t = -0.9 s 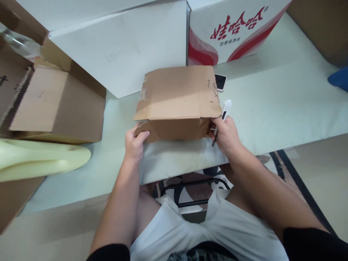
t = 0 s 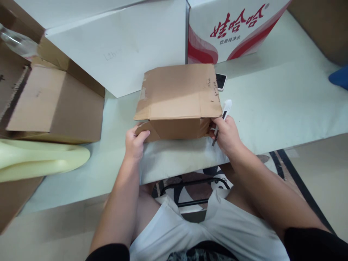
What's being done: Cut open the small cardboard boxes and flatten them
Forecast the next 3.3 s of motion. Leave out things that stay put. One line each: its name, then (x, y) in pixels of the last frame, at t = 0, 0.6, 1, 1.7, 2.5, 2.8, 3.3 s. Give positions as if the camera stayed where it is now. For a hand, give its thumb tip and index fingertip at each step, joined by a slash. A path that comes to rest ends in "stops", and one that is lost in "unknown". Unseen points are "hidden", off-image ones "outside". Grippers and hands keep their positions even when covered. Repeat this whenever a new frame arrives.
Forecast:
left hand: (148, 132)/(149, 132) (148, 132)/(148, 132) (148, 132)/(147, 131) (148, 132)/(147, 133) (153, 131)/(148, 135) (151, 131)/(148, 136) (139, 133)/(142, 125)

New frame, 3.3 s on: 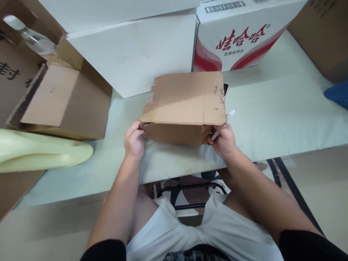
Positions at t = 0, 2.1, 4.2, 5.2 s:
brown cardboard box with handwriting: (185, 107) (158, 118) (327, 28) (290, 43)
white utility knife: (223, 125) (221, 124) outside (254, 98)
left hand: (144, 133)/(147, 125) (108, 115)/(127, 114) (111, 120)/(123, 127) (111, 116)/(124, 123)
right hand: (210, 119)/(211, 127) (206, 121)/(210, 122) (337, 52)/(332, 67) unknown

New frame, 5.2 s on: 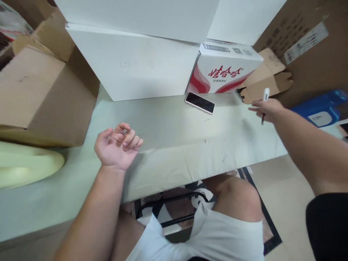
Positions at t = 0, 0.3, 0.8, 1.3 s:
white utility knife: (237, 118) (221, 123) (25, 105) (52, 97)
plain taped brown cardboard box: (46, 98) (46, 98) (46, 98) (71, 106)
left hand: (108, 120)/(125, 130) (105, 125)/(118, 132) (116, 137)/(113, 148) (91, 153)/(87, 171)

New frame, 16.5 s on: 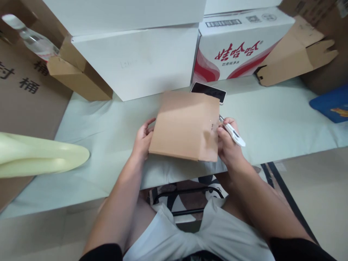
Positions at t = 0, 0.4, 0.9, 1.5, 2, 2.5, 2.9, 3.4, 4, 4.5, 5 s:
white utility knife: (232, 132) (230, 130) (240, 131) (255, 144) (195, 164) (188, 157) (186, 156) (188, 155) (231, 130) (237, 126) (235, 126)
plain taped brown cardboard box: (186, 126) (190, 128) (195, 133) (149, 94) (154, 101) (161, 101) (162, 98) (143, 98) (159, 107) (189, 138) (187, 128)
left hand: (162, 131)/(158, 120) (166, 132)/(162, 124) (171, 140)/(167, 122) (152, 123)/(135, 119) (159, 129)/(143, 125) (162, 130)/(149, 126) (163, 131)/(149, 126) (148, 126)/(138, 127) (135, 124)/(123, 108) (163, 150)/(170, 129) (163, 138)/(158, 120)
right hand: (215, 129)/(224, 126) (212, 128)/(224, 125) (220, 130)/(228, 123) (245, 135)/(242, 128) (183, 160)/(179, 154) (179, 154)/(176, 150) (177, 151)/(175, 148) (183, 149)/(178, 150) (227, 121)/(222, 119) (232, 129)/(230, 122) (225, 118)/(224, 121)

